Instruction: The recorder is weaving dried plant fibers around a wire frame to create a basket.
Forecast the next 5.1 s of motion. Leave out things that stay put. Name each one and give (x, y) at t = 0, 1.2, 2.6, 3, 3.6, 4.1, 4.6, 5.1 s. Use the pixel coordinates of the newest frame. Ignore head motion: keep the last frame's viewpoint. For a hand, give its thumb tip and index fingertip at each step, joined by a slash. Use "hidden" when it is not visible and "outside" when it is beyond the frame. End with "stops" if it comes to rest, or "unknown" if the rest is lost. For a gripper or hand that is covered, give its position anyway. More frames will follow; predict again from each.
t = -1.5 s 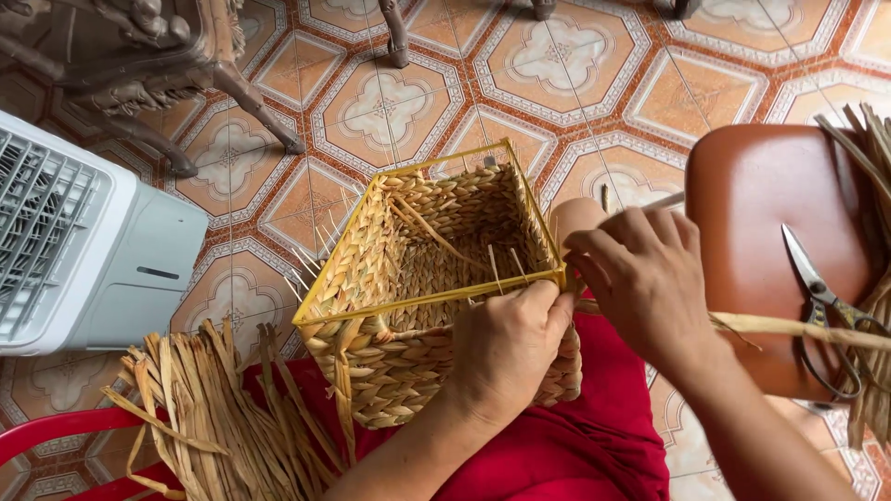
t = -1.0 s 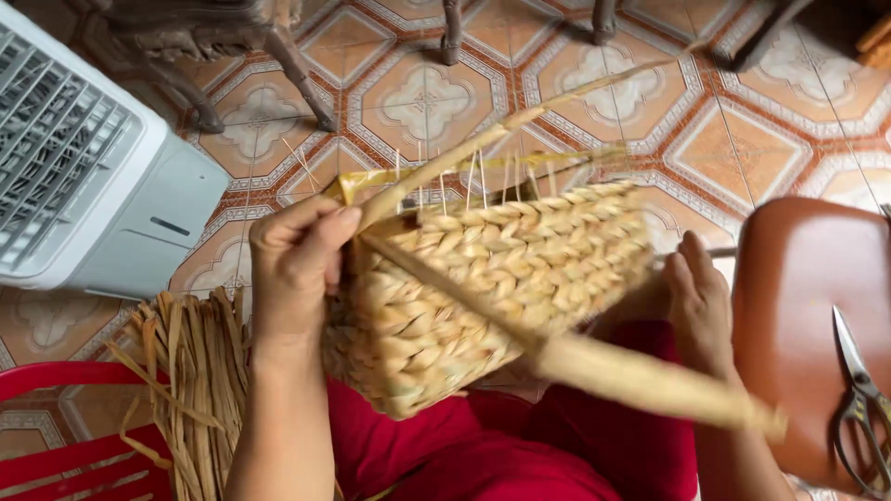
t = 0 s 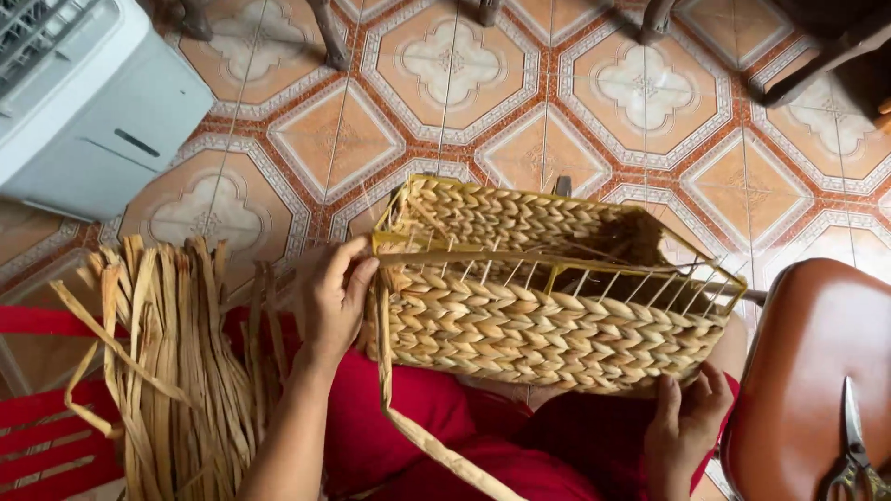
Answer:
woven wire-frame basket: (557, 292) (531, 302) (538, 309) (539, 306) (548, 308) (549, 300) (553, 301) (550, 294)
thick dried fiber strand: (411, 429) (440, 407) (574, 240) (629, 305) (628, 345) (618, 351) (608, 357) (511, 307)
thin dried fiber strand: (543, 260) (457, 260) (448, 278) (469, 312) (494, 352) (598, 228) (486, 252) (504, 276)
left hand: (377, 258)/(371, 245) (408, 250)/(419, 245) (422, 258)/(419, 251) (434, 253)/(439, 259) (411, 255)/(409, 241) (453, 264)/(450, 261) (451, 243)/(455, 246) (441, 240)/(447, 243)
right hand: (671, 379)/(707, 365) (453, 285)/(450, 240) (472, 264)/(467, 261) (459, 297)/(460, 266) (508, 311)/(495, 276) (508, 268)/(493, 257) (469, 275)/(464, 246) (539, 291)/(544, 276)

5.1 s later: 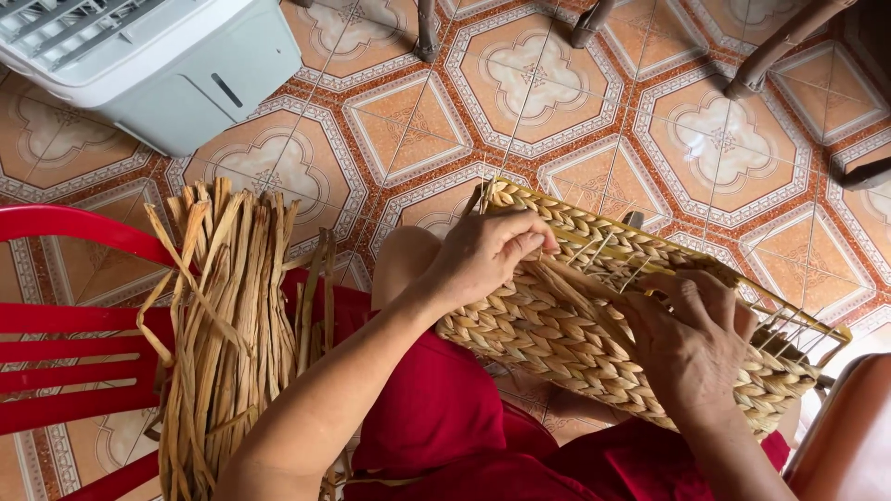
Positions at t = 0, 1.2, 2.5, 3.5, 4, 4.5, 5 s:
woven wire-frame basket: (633, 313) (636, 315) (633, 315) (607, 301) (585, 292) (591, 297) (630, 328)
thick dried fiber strand: (599, 317) (777, 315) (749, 435) (628, 337) stops
thin dried fiber strand: (592, 285) (593, 375) (684, 242) hidden hidden hidden hidden
pale dried fiber strand: hidden hidden hidden hidden hidden (260, 262) (516, 332)
left hand: (543, 236)/(546, 240) (561, 250)/(570, 255) (566, 253)/(567, 248) (586, 263)/(583, 235) (266, 289)/(254, 284) (250, 302)/(255, 296) (463, 360)/(469, 348)
right hand: (624, 307)/(634, 295) (602, 291)/(617, 263) (594, 274)/(602, 255) (655, 320)/(670, 313) unknown

